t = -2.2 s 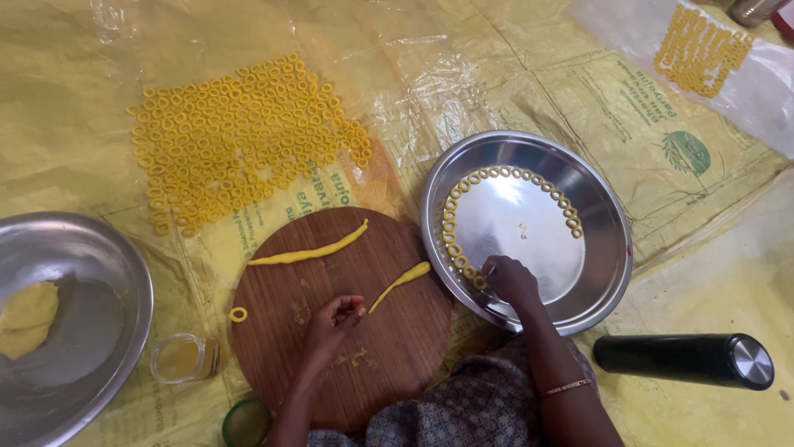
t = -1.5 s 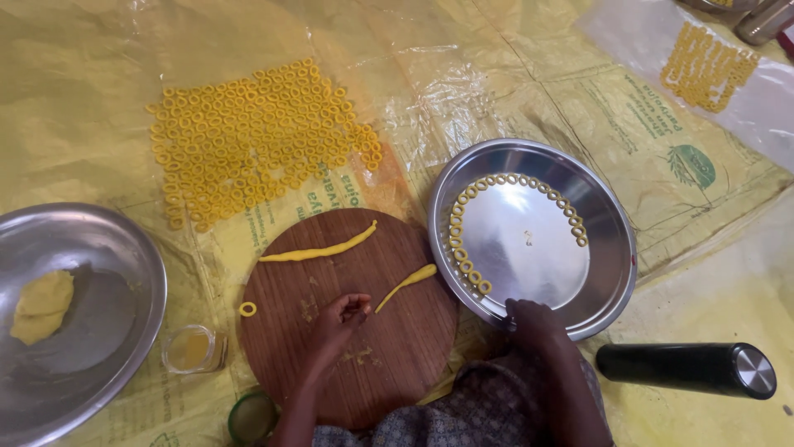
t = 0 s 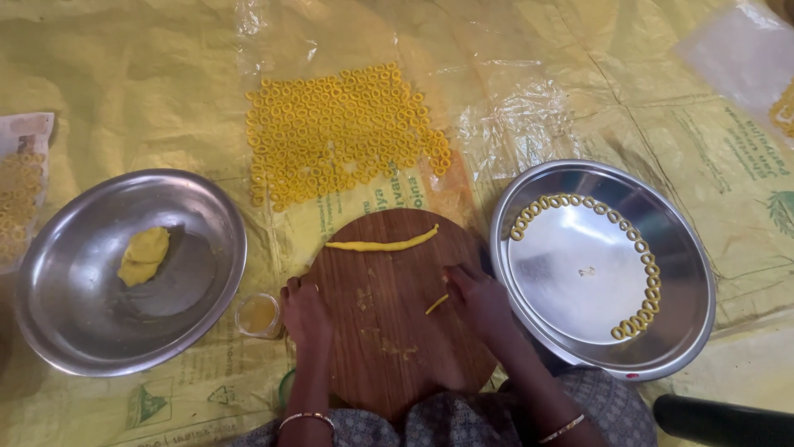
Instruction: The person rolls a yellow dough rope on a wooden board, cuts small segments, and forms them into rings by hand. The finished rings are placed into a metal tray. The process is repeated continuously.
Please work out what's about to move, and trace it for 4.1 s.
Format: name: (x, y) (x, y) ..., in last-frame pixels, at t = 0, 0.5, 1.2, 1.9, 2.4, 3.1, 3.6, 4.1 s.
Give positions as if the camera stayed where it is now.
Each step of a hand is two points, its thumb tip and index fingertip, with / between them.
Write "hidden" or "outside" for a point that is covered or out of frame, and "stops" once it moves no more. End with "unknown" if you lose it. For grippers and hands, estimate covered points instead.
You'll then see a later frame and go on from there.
yellow dough ring: hidden (413, 292) (432, 278) hidden hidden hidden (511, 241) (511, 241)
left hand: (313, 300)/(313, 294) (411, 291)/(410, 283) (412, 291)/(410, 280) (407, 290)/(409, 286) (405, 290)/(409, 286) (403, 290)/(408, 286) (409, 297)/(408, 290) (417, 304)/(415, 293)
right hand: (448, 285)/(446, 273) (427, 296)/(418, 288) (442, 282)/(442, 275) (525, 245)/(522, 247) (527, 250)/(527, 248) (517, 254)/(520, 250) (471, 295)/(462, 276) (449, 307)/(438, 289)

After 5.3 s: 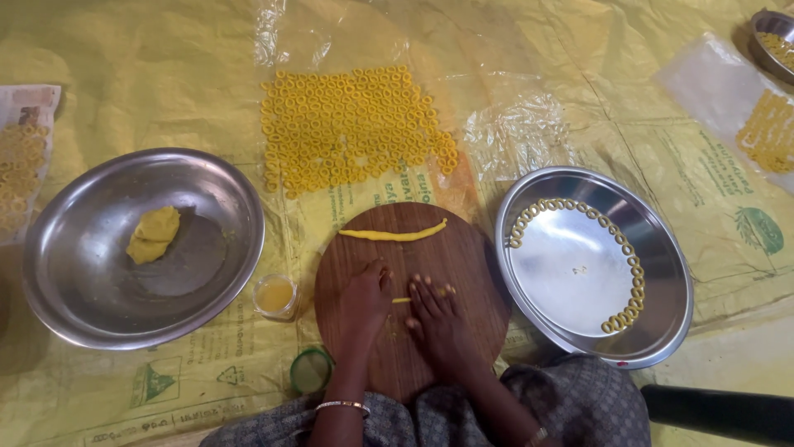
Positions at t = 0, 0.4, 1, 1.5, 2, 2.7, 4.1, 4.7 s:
short yellow dough rope: (418, 298) (426, 307) (426, 293) (426, 292) (425, 292) (442, 291) (431, 296) (430, 296)
left hand: (389, 275)/(385, 267) (391, 276)/(386, 274) (392, 281)/(388, 281) (393, 281)/(390, 279) (390, 285)/(388, 283) (399, 304)/(404, 291) (410, 292)/(413, 296) (413, 294)/(414, 297)
right hand: (410, 322)/(414, 286) (415, 340)/(419, 301) (417, 312)/(422, 278) (424, 311)/(427, 278) (426, 310)/(428, 278) (473, 290)/(461, 265) (429, 305)/(425, 301) (425, 308)/(421, 302)

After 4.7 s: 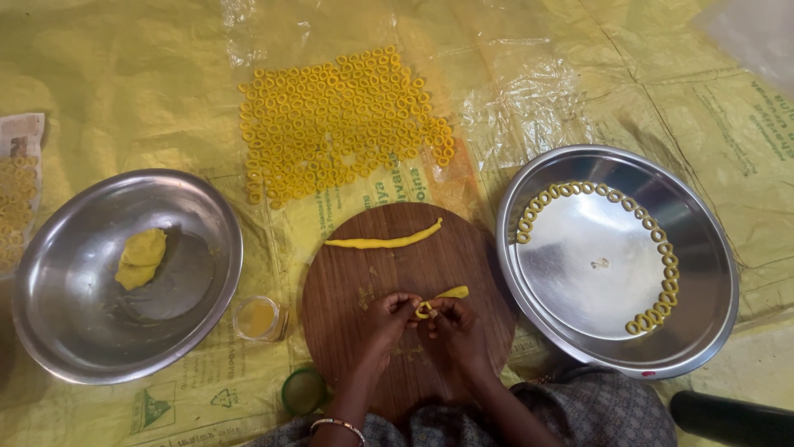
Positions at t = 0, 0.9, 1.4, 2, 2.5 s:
left hand: (417, 299)/(421, 302) (421, 306)/(418, 305) (408, 318)/(412, 292) (402, 317)/(412, 292) (400, 315)/(409, 295)

